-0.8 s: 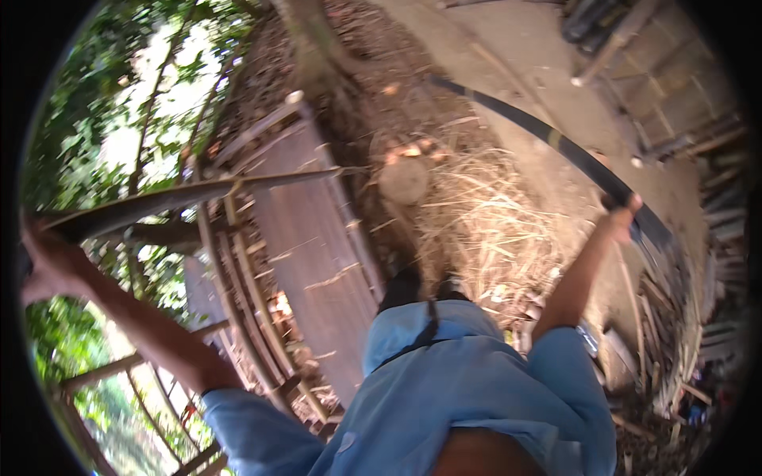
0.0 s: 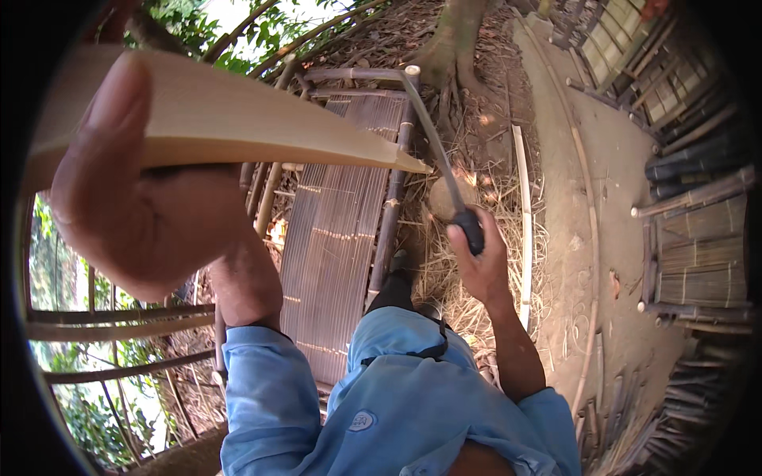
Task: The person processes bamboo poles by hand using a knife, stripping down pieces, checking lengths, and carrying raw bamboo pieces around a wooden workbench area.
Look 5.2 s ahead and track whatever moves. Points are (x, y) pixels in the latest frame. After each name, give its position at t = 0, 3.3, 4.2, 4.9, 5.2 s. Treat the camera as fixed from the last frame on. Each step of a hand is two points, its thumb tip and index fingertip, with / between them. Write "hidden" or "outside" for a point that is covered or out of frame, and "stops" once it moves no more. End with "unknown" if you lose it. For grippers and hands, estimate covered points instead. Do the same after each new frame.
machete with black handle: (448, 176) (504, 262) (511, 260) (595, 184) (659, 155)
long dark bamboo slat: (238, 119) hidden (392, 10) (583, 56) (583, 92)
right hand: (455, 230)/(471, 208) (498, 286)/(507, 291) (503, 291)/(511, 298) (569, 233)/(576, 217) (611, 250)/(638, 213)

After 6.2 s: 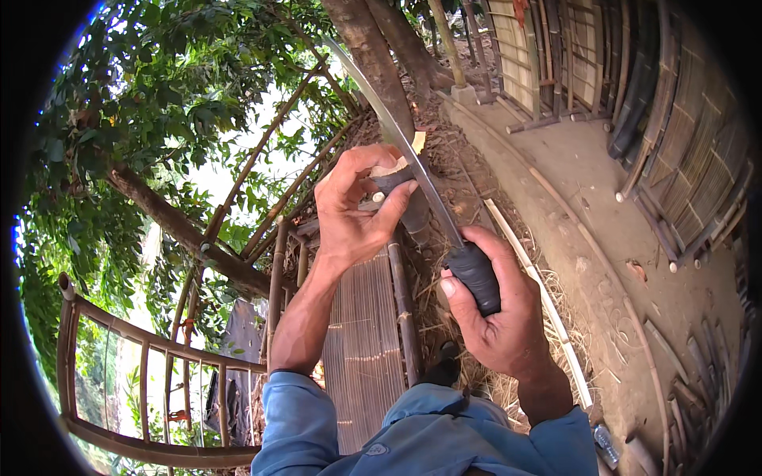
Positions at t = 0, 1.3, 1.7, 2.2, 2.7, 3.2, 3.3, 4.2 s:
machete with black handle: (425, 181) (460, 182) (471, 171) (467, 161) (445, 238) (420, 161) (426, 162) (423, 204)
long dark bamboo slat: (414, 212) (465, 186) (475, 177) (447, 174) (422, 182) (389, 153) (388, 150) (377, 150)
left hand: (412, 193)/(393, 160) (444, 178)/(434, 143) (447, 162)/(443, 127) (505, 2)/(479, 26) (450, 109)/(451, 111) (410, 60)/(407, 64) (411, 59)/(406, 66) (418, 54)/(413, 64)
right hand: (449, 285)/(466, 230) (482, 273)/(501, 216) (492, 259)/(510, 210) (490, 240)/(508, 201) (450, 263)/(462, 240) (422, 205)/(432, 201) (430, 200)/(442, 192) (431, 224)/(434, 211)

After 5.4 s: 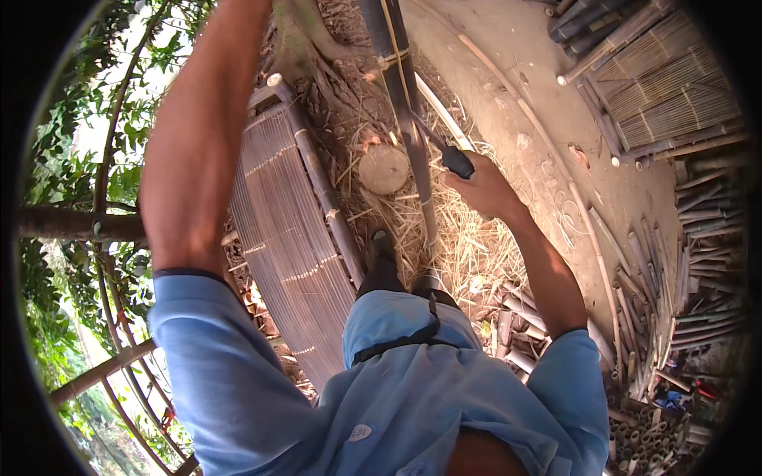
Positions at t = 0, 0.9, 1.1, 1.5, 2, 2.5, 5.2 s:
machete with black handle: (433, 138) (405, 129) (406, 128) (420, 118) (429, 180) (430, 175) (443, 230)
long dark bamboo slat: (396, 71) (364, 78) (366, 84) (381, 86) (398, 89) (402, 111) hidden
right hand: (445, 179)/(451, 169) (412, 164)/(412, 159) (415, 159)/(413, 159) (422, 147)/(430, 141) (426, 196)/(431, 198) (435, 196)/(438, 193) (459, 239)/(462, 237)

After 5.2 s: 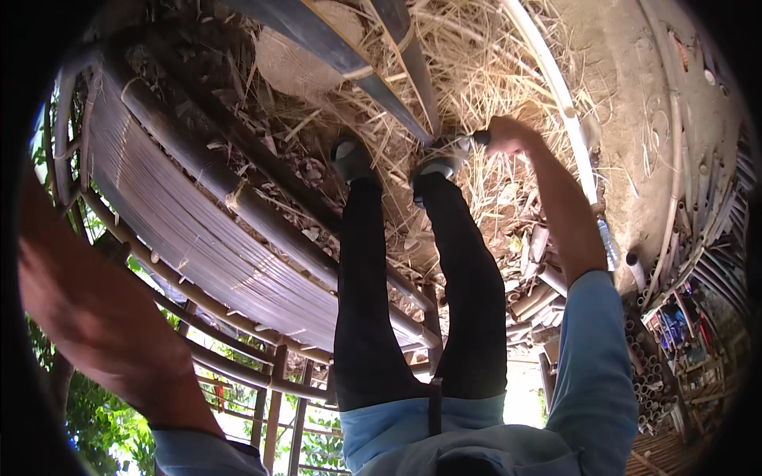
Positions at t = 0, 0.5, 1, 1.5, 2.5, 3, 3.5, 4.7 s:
machete with black handle: (458, 139) (456, 146) (483, 216) (543, 228) (575, 304) hidden hidden hidden
narrow bamboo strip: hidden outside (330, 30) stops
right hand: (489, 158)/(495, 152) (453, 164)/(471, 179) (490, 248)/(509, 221) (533, 276)/(539, 266) (548, 347)/(569, 317) unknown

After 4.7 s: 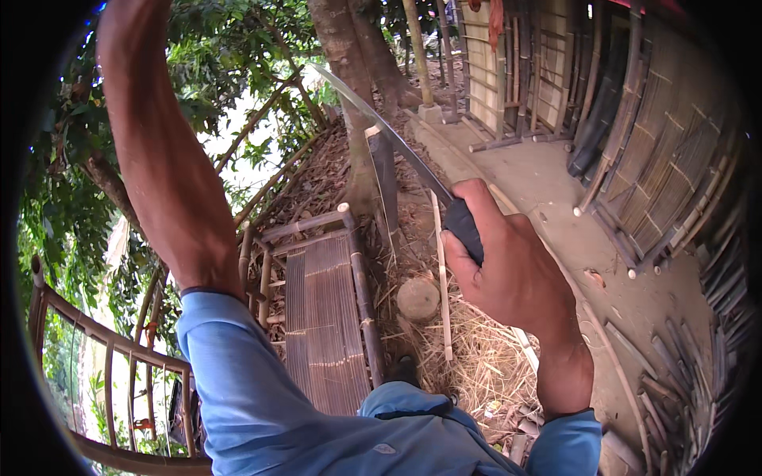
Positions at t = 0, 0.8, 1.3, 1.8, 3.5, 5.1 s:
machete with black handle: (407, 155) (443, 160) (474, 122) (398, 183) (382, 181) (433, 316)
long dark bamboo slat: (386, 184) (417, 178) (432, 154) (366, 136) hidden (408, 234)
left hand: outside (481, 14)/(467, 28) (464, 122)/(469, 88) (368, 61)/(366, 68) unknown
right hand: (447, 242)/(456, 200) (474, 236)/(483, 206) (496, 190)/(504, 174) (410, 211)/(420, 201) (387, 203)/(399, 200) (429, 321)/(434, 322)

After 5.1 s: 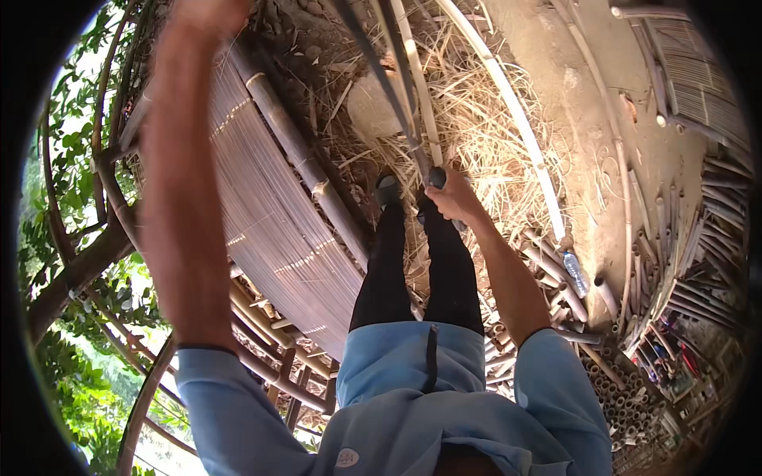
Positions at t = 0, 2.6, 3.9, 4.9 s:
machete with black handle: (431, 171) (462, 206) hidden (328, 185)
long dark bamboo slat: (371, 54) (443, 74) hidden (265, 293)
left hand: outside (460, 3)/(460, 0) unknown
right hand: (427, 186)/(434, 179) (457, 214)/(463, 209) (522, 214)/(530, 210) (395, 222)/(406, 179)

